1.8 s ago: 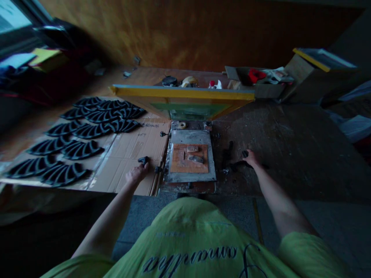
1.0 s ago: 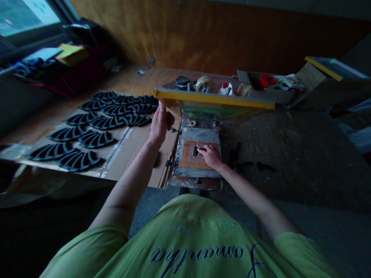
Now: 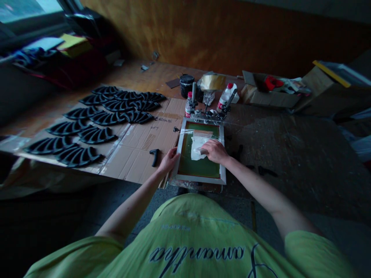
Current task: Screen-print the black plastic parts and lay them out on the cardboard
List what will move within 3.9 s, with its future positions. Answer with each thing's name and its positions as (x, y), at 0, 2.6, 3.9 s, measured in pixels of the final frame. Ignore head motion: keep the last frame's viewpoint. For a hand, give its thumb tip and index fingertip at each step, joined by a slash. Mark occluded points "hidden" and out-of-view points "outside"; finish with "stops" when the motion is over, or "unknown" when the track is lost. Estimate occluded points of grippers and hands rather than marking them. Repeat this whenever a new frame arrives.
small squeegee: (201, 145) (203, 128) (205, 127)
left hand: (180, 155)/(178, 149) (177, 139)/(179, 141) (176, 141)/(177, 140)
right hand: (205, 154)/(201, 155) (228, 137)/(224, 133) (213, 122)/(216, 111)

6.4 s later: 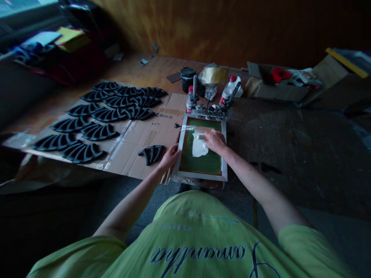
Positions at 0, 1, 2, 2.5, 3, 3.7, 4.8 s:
screen-printing frame with green mesh: (202, 149) (206, 144) (219, 100) (219, 100) (206, 144) (202, 148) (218, 101)
small squeegee: (201, 134) (205, 121) (205, 121) (205, 121) (205, 121) (203, 142) hidden
black L-shaped plastic part: (253, 164) hidden (245, 166) (200, 148) hidden hidden (201, 147)
left hand: (182, 151)/(179, 146) (171, 133)/(179, 136) unknown
right hand: (204, 141)/(203, 139) (223, 117)/(224, 111) (252, 164)/(244, 160) (209, 150)/(202, 147) (231, 131)/(227, 125) (208, 151)/(206, 152) (208, 149)/(211, 149)

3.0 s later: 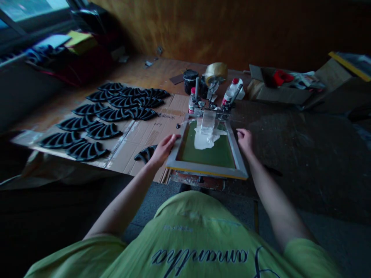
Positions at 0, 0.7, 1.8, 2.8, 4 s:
screen-printing frame with green mesh: (207, 145) (204, 149) (220, 102) stops
small squeegee: (207, 122) (204, 142) hidden hidden hidden
black L-shaped plastic part: (163, 151) (163, 151) (163, 151) (163, 151) (147, 129)
black L-shaped plastic part: (157, 152) (157, 152) (157, 152) (157, 152) (143, 128)
black L-shaped plastic part: (148, 153) (148, 153) (148, 153) (148, 153) (128, 124)
black L-shaped plastic part: (140, 156) (140, 156) (140, 156) (140, 156) (121, 123)
black L-shaped plastic part: hidden hidden (202, 148) (136, 161) (122, 127)
black L-shaped plastic part: (273, 171) (273, 171) (273, 171) (259, 162) (196, 147)
left hand: (176, 135)/(181, 136) (182, 150)/(181, 147) (176, 115)/(185, 117) (141, 157)/(139, 163) (149, 139)/(145, 133)
right hand: (232, 132)/(228, 126) (209, 152)/(207, 153) (209, 149)/(212, 150) (259, 165)/(257, 163) (206, 150)/(200, 147)

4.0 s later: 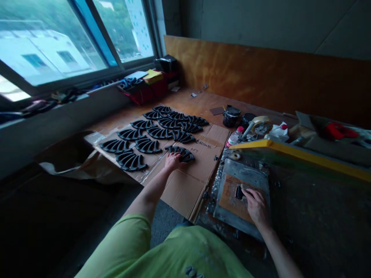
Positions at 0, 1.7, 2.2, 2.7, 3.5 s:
left hand: (185, 163)/(182, 157) outside outside outside outside
right hand: (248, 197)/(239, 190) outside unknown

